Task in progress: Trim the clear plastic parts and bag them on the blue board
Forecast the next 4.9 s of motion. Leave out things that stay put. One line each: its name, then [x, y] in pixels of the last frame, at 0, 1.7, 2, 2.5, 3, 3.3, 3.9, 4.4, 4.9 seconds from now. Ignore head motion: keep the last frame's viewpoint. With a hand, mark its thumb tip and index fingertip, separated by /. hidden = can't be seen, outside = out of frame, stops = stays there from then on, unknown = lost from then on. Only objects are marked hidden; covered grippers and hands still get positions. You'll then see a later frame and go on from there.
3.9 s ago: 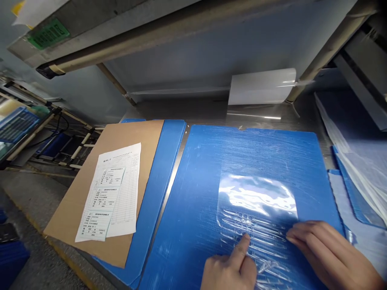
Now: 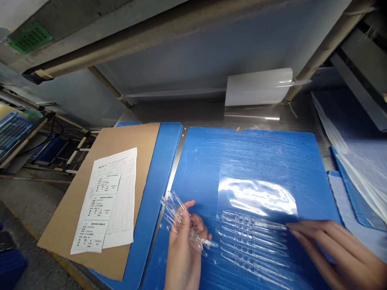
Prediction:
bunch of clear plastic parts: [186, 223] [185, 214] [197, 217] [238, 228] [194, 206] [199, 211] [236, 226] [182, 198] [195, 207]
clear plastic stick: hidden [252, 219] [252, 209] hidden hidden hidden hidden hidden hidden
clear plastic stick: hidden hidden hidden [262, 237] [254, 205] [251, 201] hidden hidden hidden
clear plastic stick: hidden hidden hidden hidden hidden hidden [254, 232] [239, 223] [250, 195]
left hand: [188, 207]/[193, 203] [190, 203]/[195, 203] [203, 207]/[211, 214] [249, 237]/[241, 246] [204, 203]/[208, 208] [214, 209]/[211, 217] [244, 232]/[242, 243] [191, 196]/[202, 206] [210, 202]/[213, 207]
right hand: [296, 245]/[281, 232] [297, 244]/[280, 229] [293, 227]/[282, 216] [287, 242]/[273, 223] [293, 224]/[283, 215] [286, 218]/[280, 210] [288, 243]/[269, 228] [284, 233]/[269, 223] [285, 209]/[277, 204]

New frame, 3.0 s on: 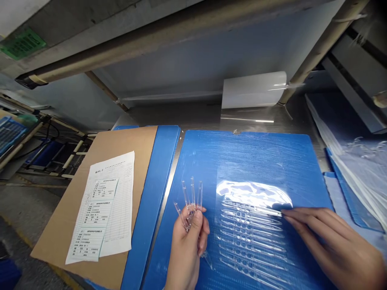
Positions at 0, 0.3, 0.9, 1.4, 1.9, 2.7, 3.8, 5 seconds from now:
bunch of clear plastic parts: [192, 211] [197, 216] [235, 230] [180, 204] [194, 212] [216, 220] [195, 210] [197, 227]
clear plastic stick: hidden hidden [253, 236] [238, 227] [248, 198] hidden hidden hidden
clear plastic stick: hidden hidden hidden hidden hidden [248, 221] [250, 194] [250, 191]
left hand: [202, 207]/[207, 213] [213, 214]/[210, 222] [243, 237]/[242, 247] [189, 201]/[200, 211] [209, 206]/[211, 211] [227, 216]/[232, 226] [205, 202]/[206, 211] [206, 211]/[202, 196]
right hand: [291, 227]/[281, 218] [285, 221]/[278, 213] [287, 247]/[268, 232] [283, 236]/[268, 226] [284, 212]/[275, 206] [283, 242]/[269, 223] [286, 208]/[279, 204] [286, 205]/[277, 201]

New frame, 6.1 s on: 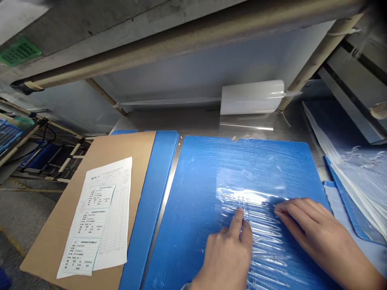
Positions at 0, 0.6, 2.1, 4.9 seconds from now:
left hand: [232, 247]/[247, 223] [240, 244]/[251, 223] [218, 213]/[222, 211] unknown
right hand: [279, 215]/[277, 213] [281, 233]/[267, 217] [284, 208]/[276, 203] unknown

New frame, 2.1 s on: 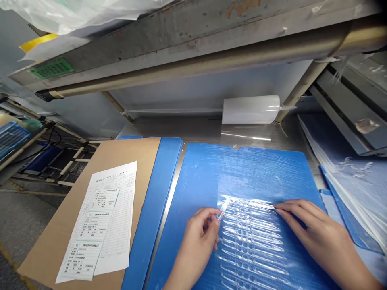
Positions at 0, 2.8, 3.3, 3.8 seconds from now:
left hand: [220, 217]/[224, 215] outside unknown

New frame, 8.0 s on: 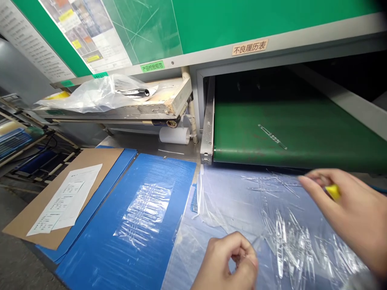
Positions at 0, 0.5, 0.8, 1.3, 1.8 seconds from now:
yellow utility knife: [332, 193] [306, 153] [315, 172] [327, 199] [323, 210]
clear plastic stick: hidden [236, 217] [242, 200] [266, 176] hidden
clear plastic stick: [272, 137] [282, 143] hidden hidden hidden
left hand: [253, 260]/[252, 273] [240, 220]/[230, 234] [241, 204]/[244, 210] [267, 183]/[263, 181] [249, 206]/[251, 211]
right hand: [296, 167]/[304, 174] [296, 153]/[299, 161] unknown

